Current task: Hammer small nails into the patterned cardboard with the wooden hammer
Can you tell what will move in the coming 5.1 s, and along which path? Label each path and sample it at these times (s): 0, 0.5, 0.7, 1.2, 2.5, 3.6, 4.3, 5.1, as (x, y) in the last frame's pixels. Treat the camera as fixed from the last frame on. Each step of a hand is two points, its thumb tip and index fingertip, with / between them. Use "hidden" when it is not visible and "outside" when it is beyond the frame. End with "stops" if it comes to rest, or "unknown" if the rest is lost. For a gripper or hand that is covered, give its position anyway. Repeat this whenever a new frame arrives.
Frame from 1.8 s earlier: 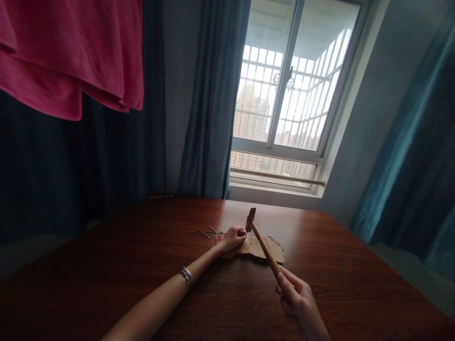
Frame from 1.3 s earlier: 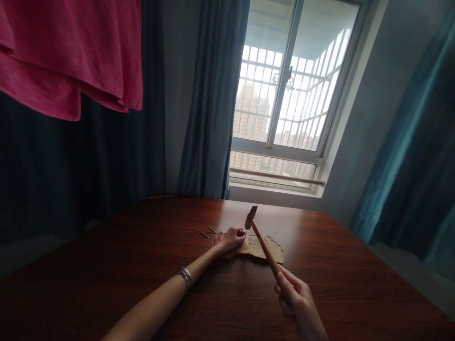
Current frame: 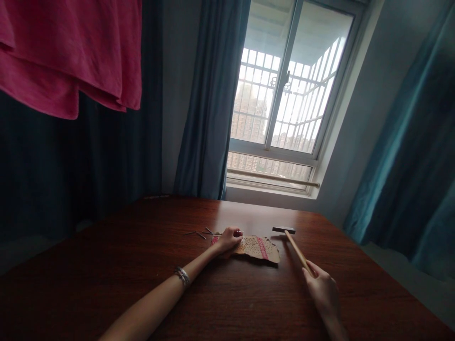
wooden-handled hammer: (297, 252) (297, 254) (297, 254) (296, 256) (298, 262) stops
small metal nail: (191, 232) (191, 232) (191, 232) (191, 232) (190, 231) (242, 222) (249, 232) (246, 236)
left hand: (242, 237)/(242, 237) (242, 238)/(243, 237) (242, 238)/(243, 237) (242, 237)/(243, 237) (188, 233)/(189, 231) (241, 224)/(240, 224) (238, 228)/(243, 220) (244, 236)/(246, 229)
right hand: (305, 268)/(306, 262) (305, 271)/(307, 266) (305, 273)/(307, 267) (302, 273)/(305, 263) (255, 235)/(255, 235) (246, 228)/(242, 225) (250, 229)/(248, 229) (248, 234)/(245, 235)

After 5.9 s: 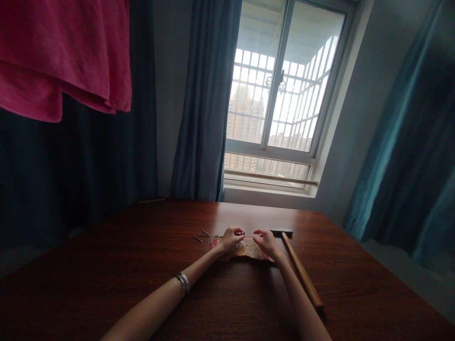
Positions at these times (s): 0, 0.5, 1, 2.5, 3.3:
wooden-handled hammer: (297, 263) (294, 259) (276, 244) (263, 246) (296, 256)
right hand: (257, 238)/(255, 235) (298, 273)/(301, 275) (286, 263)/(283, 264) (276, 268)/(275, 277) (301, 273)/(302, 267)

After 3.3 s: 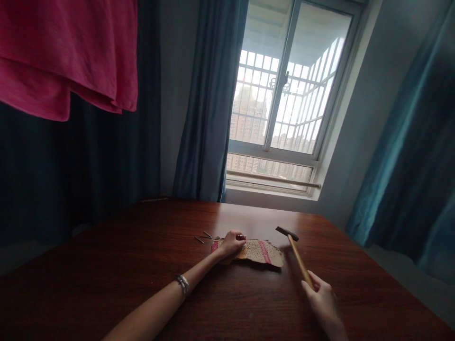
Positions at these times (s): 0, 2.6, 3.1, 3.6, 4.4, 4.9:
wooden-handled hammer: (299, 261) (305, 271) stops
small metal nail: (199, 241) (198, 234) (245, 228) (251, 231) (249, 239) (248, 239)
left hand: (246, 241)/(246, 241) (203, 235)/(198, 232) (246, 224)/(245, 228) (250, 225)/(249, 227) (249, 234)/(249, 231) (249, 239)/(249, 235)
right hand: (304, 279)/(305, 272) (268, 239)/(265, 238) (253, 232)/(249, 229) (254, 233)/(251, 231) (251, 239)/(248, 238) (251, 240)/(248, 240)

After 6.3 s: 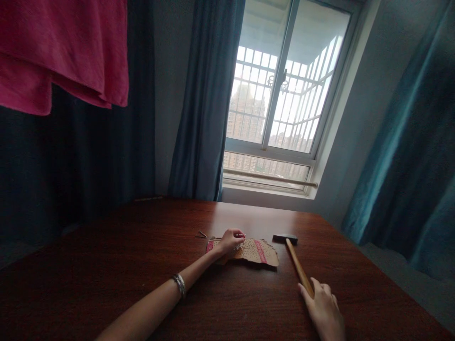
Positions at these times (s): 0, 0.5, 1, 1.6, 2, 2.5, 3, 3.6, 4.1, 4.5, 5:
wooden-handled hammer: (299, 267) (294, 258) (263, 253) (263, 255) (263, 253) (262, 253) (276, 252) (295, 261) (296, 264) (296, 264) (299, 270)
left hand: (244, 239)/(246, 239) (243, 240)/(245, 239) (244, 240)/(245, 240) (244, 240)/(244, 240) (244, 240)/(244, 240) (244, 241)/(244, 240) (243, 241)/(244, 241) (243, 241)/(243, 240) (244, 241)/(244, 239) (236, 220)/(238, 222) (206, 238)/(201, 238)
right hand: (306, 286)/(312, 282) (300, 271)/(301, 270) (282, 281)/(275, 271) (279, 280)/(272, 271) (278, 280)/(271, 270) (278, 280)/(271, 270) (287, 278)/(287, 266) (303, 281)/(303, 273) (304, 285)/(304, 275) (303, 283)/(303, 273) (273, 233)/(272, 230)

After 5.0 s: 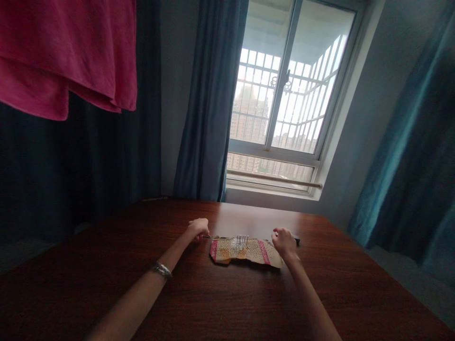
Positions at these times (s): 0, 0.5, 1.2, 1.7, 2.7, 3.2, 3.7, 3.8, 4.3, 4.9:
wooden-handled hammer: (296, 242) (296, 242) (296, 242) (296, 242) (296, 242) (296, 242) (296, 242) (296, 242) (296, 242) (298, 263)
small metal nail: (206, 237) (204, 234) (204, 233) (211, 225) (253, 235) (250, 239) stops
left hand: (210, 238)/(205, 238) (206, 238)/(199, 237) (207, 240)/(202, 236) (218, 224)/(212, 227) (241, 220)/(244, 225) (247, 232)/(248, 232) (251, 239)/(251, 237) stops
right hand: (276, 233)/(275, 231) (273, 238)/(272, 238) (271, 238)/(270, 239) (269, 235)/(267, 233) (255, 233)/(254, 232) (251, 238)/(250, 238) (251, 241)/(249, 241) (252, 241)/(250, 242) (259, 241)/(256, 238) (299, 271)/(303, 274)

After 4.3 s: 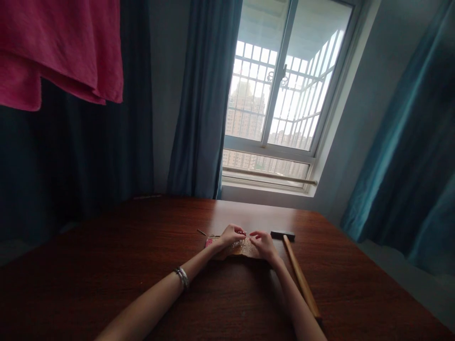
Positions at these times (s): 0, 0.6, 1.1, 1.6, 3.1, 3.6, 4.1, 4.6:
wooden-handled hammer: (297, 270) (292, 260) (283, 247) (263, 253) (277, 250) (292, 255) stops
left hand: (245, 237)/(246, 236) (245, 238)/(246, 237) (245, 238)/(246, 237) (245, 238)/(245, 238) (244, 239)/(245, 238) (236, 218)/(237, 221) (210, 230)/(204, 231) (208, 235)/(203, 232)
right hand: (254, 238)/(251, 236) (293, 267)/(298, 270) (287, 260)/(287, 262) (269, 262)/(271, 271) (277, 260)/(276, 259) (293, 263)/(291, 261) (294, 265)/(293, 262) (296, 267)/(297, 267)

